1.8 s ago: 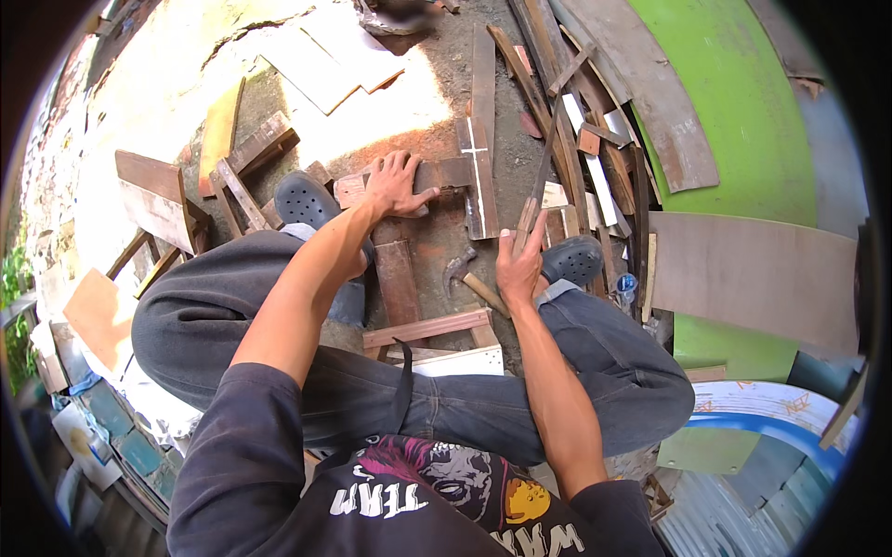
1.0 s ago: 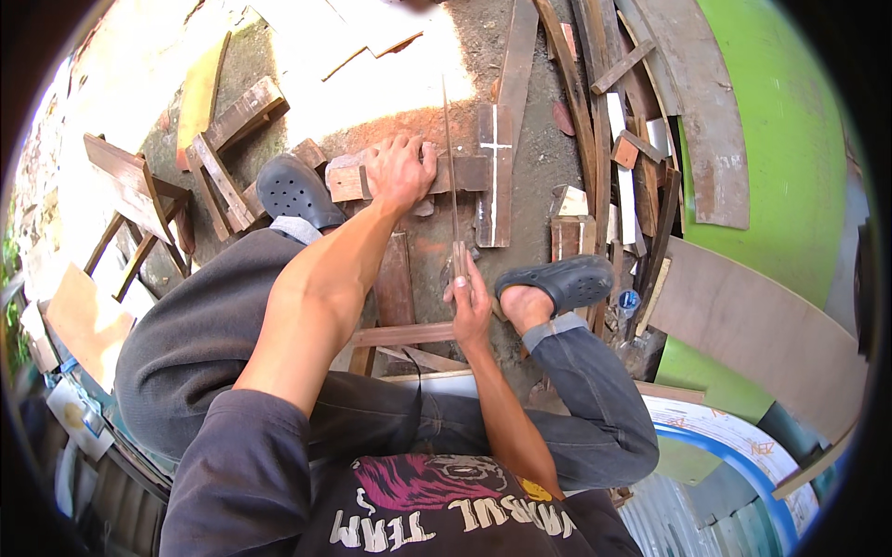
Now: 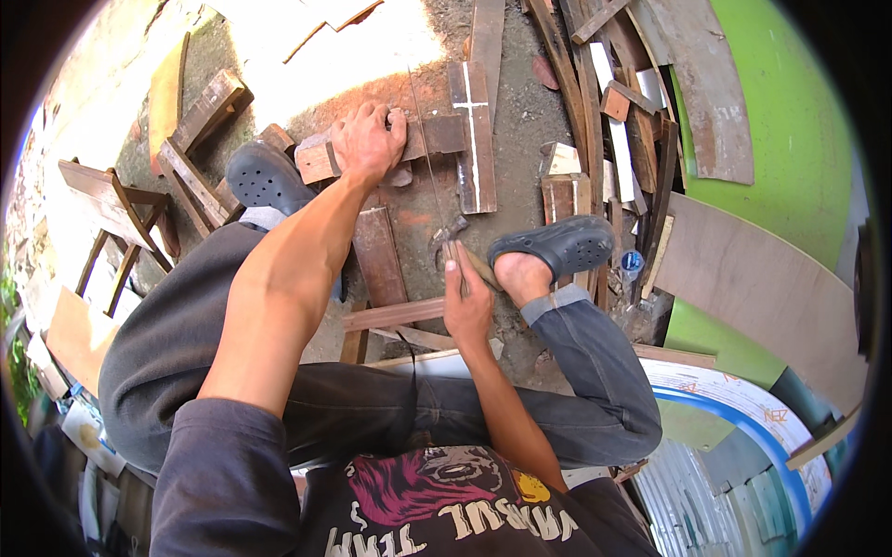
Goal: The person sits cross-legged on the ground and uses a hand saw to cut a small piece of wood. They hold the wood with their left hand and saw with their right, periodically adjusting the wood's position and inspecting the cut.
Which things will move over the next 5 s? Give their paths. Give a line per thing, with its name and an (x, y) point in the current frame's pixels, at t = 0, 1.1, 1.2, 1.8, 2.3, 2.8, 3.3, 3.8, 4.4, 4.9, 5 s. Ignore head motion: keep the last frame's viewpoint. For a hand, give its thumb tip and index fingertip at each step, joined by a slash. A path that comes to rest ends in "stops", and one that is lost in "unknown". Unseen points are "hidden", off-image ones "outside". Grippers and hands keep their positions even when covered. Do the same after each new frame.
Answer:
hand saw: (432, 181) (425, 193) (426, 197) (426, 166) (416, 140) (423, 157) (427, 182) (437, 193) (429, 187) (434, 177) (429, 168)
small dark wood piece: (382, 145) (379, 135) (379, 132) (388, 132) (382, 129) (383, 135) (386, 139) (390, 140) (380, 123) (388, 120) (385, 117)
left hand: (397, 114)/(384, 114) (393, 110)/(380, 113) (391, 109)/(379, 112) (392, 102)/(378, 109) (390, 99)/(375, 105) (392, 106)/(378, 115) (399, 110)/(386, 118) (407, 103)/(396, 108) (399, 149)/(394, 100) (410, 136)/(395, 99) (405, 111)/(388, 99)
right hand: (451, 260)/(459, 240) (441, 252)/(450, 229) (442, 259)/(451, 236) (434, 232)/(446, 210) (431, 215)/(439, 199) (430, 209)/(439, 192) (427, 242)/(447, 209) (447, 280)/(464, 253) (443, 249)/(451, 227) (445, 232)/(453, 209) (442, 232)/(450, 211)

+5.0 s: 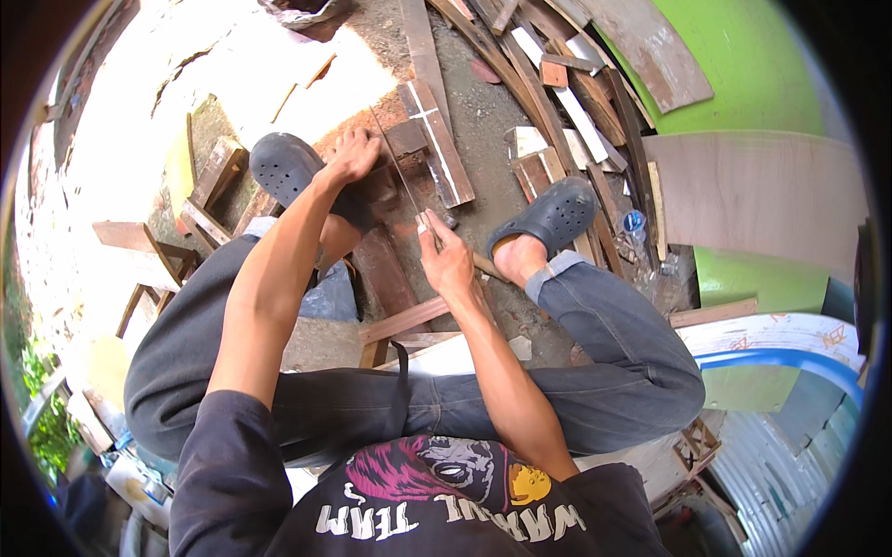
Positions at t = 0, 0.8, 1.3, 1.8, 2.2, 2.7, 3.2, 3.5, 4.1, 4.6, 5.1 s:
hand saw: (401, 178) (407, 191) (406, 185) (387, 149) (399, 165) (395, 157) (393, 150) (412, 193) (396, 167) (406, 185) (403, 176)
left hand: (378, 142)/(365, 137) (355, 130)/(349, 143) (357, 130)/(350, 142) (358, 129)/(352, 144) (359, 129)/(349, 142) (360, 128)/(349, 140) (362, 129)/(354, 143) (361, 129)/(352, 142) (364, 132)/(357, 146) (367, 128)/(357, 139) (364, 119)/(355, 127)
right hand: (425, 229)/(431, 212) (430, 243)/(436, 225) (432, 238)/(437, 223) (414, 216)/(422, 205) (426, 224)/(433, 212) (422, 208)/(429, 199) (416, 209)/(422, 201) (436, 246)/(440, 236) (415, 226)/(422, 215) (429, 242)/(435, 231) (421, 230)/(429, 216)

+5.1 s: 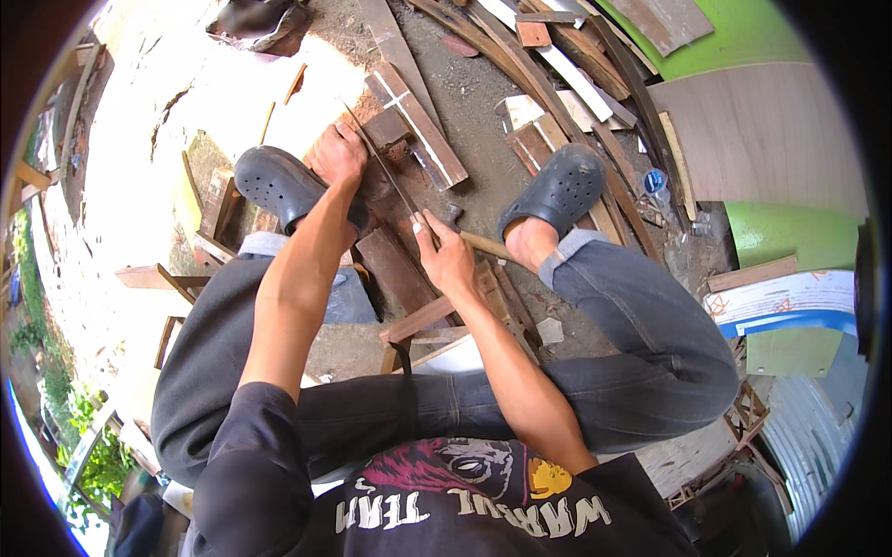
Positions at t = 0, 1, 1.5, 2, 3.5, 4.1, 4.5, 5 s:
hand saw: (389, 174) (369, 147) (392, 176) (386, 162) (385, 167) (369, 146) (375, 149) (376, 155)
right hand: (417, 227)/(426, 209) (401, 202)/(408, 188) (422, 225)/(428, 207) (414, 206)/(419, 190) (415, 218)/(421, 202) (410, 197)/(416, 184) stops

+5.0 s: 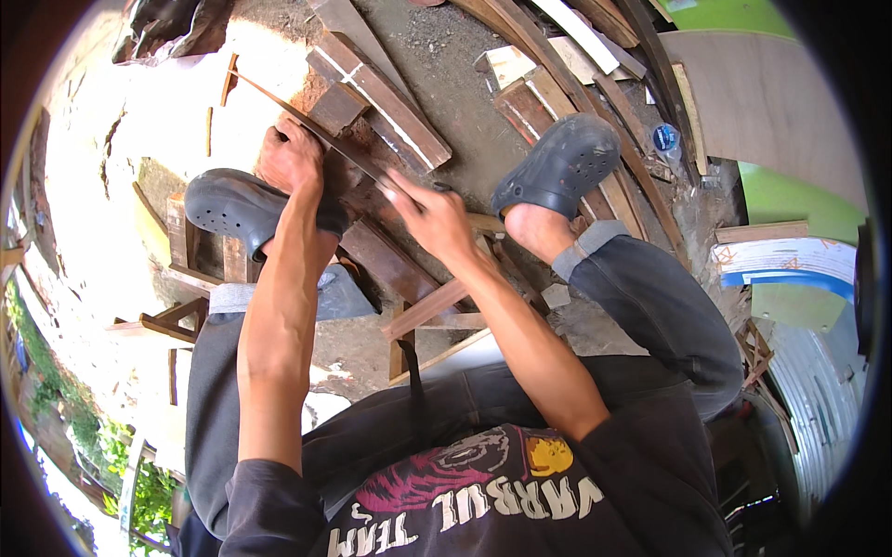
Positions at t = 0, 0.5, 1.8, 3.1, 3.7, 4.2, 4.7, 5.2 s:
hand saw: (336, 145) (347, 153) (349, 156) (356, 162) (353, 156) (327, 131) (368, 166) (328, 131)
right hand: (385, 191)/(389, 170) (407, 205)/(407, 179) (395, 207)/(400, 180) (400, 209)/(407, 184) (406, 212)/(411, 185) (383, 186)/(392, 163) (408, 213)/(415, 194) (384, 182)/(399, 162)

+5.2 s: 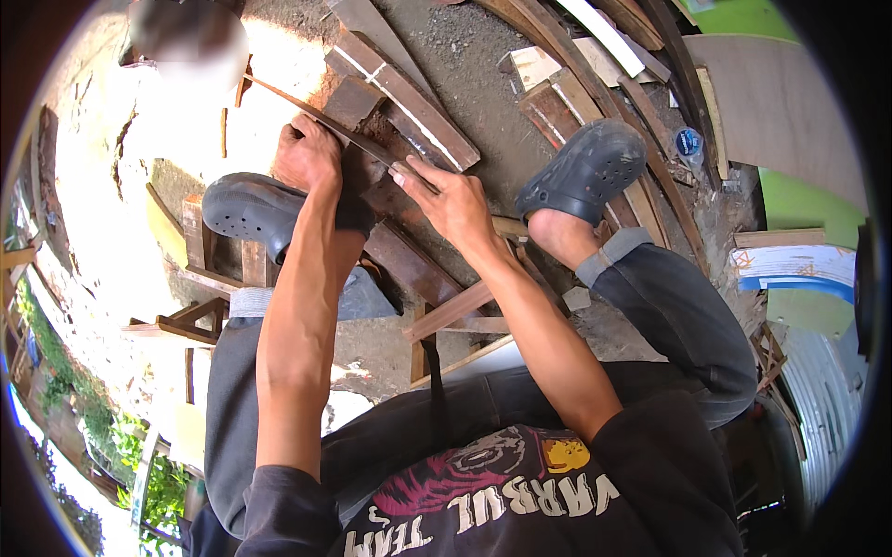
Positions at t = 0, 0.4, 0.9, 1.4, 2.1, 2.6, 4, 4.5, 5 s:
hand saw: (348, 135) (372, 158) (347, 136) (395, 173) (373, 155) (353, 135) (309, 215) (382, 137) (391, 158)
small dark wood piece: (319, 143) (316, 148) (320, 143) (318, 146) (314, 146) (298, 130) (320, 165) (334, 137) (328, 133)
left hand: (301, 116)/(310, 135) (298, 116)/(305, 135) (298, 116)/(306, 133) (296, 117)/(304, 134) (297, 119)/(303, 131) (288, 114)/(282, 116) (342, 174)/(302, 119) (348, 135)/(319, 105) (311, 104)/(304, 116)
right hand: (407, 187)/(422, 167) (423, 204)/(437, 183) (407, 193)/(424, 174) (436, 218)/(447, 194) (416, 203)/(430, 181) (370, 167)/(387, 151) (398, 288)/(396, 178) (398, 180)/(425, 151) (440, 221)/(457, 209)

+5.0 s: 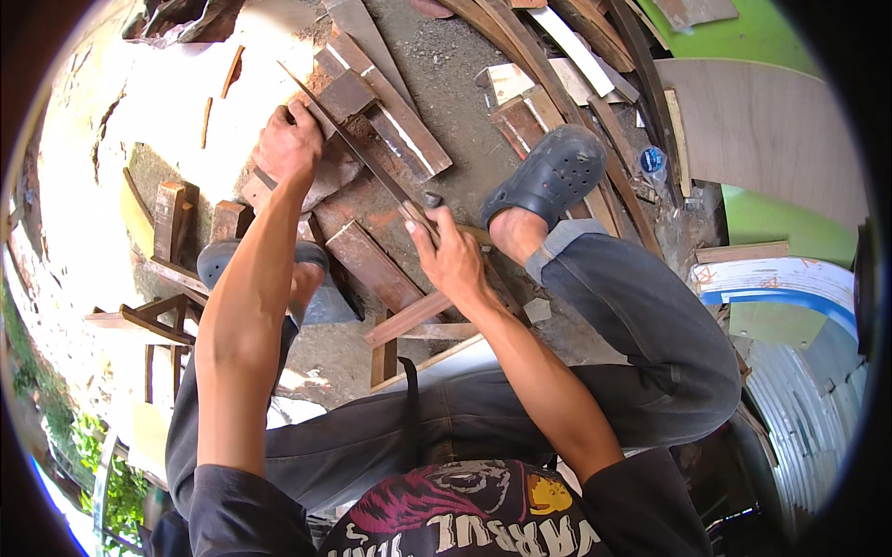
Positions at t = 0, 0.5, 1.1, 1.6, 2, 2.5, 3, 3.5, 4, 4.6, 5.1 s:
hand saw: (365, 159) (359, 161) (368, 170) (333, 127) (329, 122) (343, 144) (378, 185) (375, 151) (352, 121) (361, 125) (369, 143)
small dark wood piece: (307, 132) (301, 141) (296, 139) (299, 131) (297, 130) (307, 146) (315, 143) stops
left hand: (295, 101)/(286, 113) (291, 107)/(284, 119) (286, 112)/(283, 122) (284, 108)/(282, 117) (283, 110)/(282, 116) (297, 118)/(299, 125) (306, 110)/(305, 114) (312, 111)/(316, 115) stops
right hand: (408, 221)/(425, 212) (401, 215)/(419, 206) (403, 220)/(420, 216) (384, 188)/(407, 188) (374, 183)/(399, 185) (375, 206)/(399, 201) (409, 243)/(418, 215) (413, 237)/(425, 210) (393, 201)/(408, 176) (401, 212)/(412, 186) (409, 225)/(419, 198)

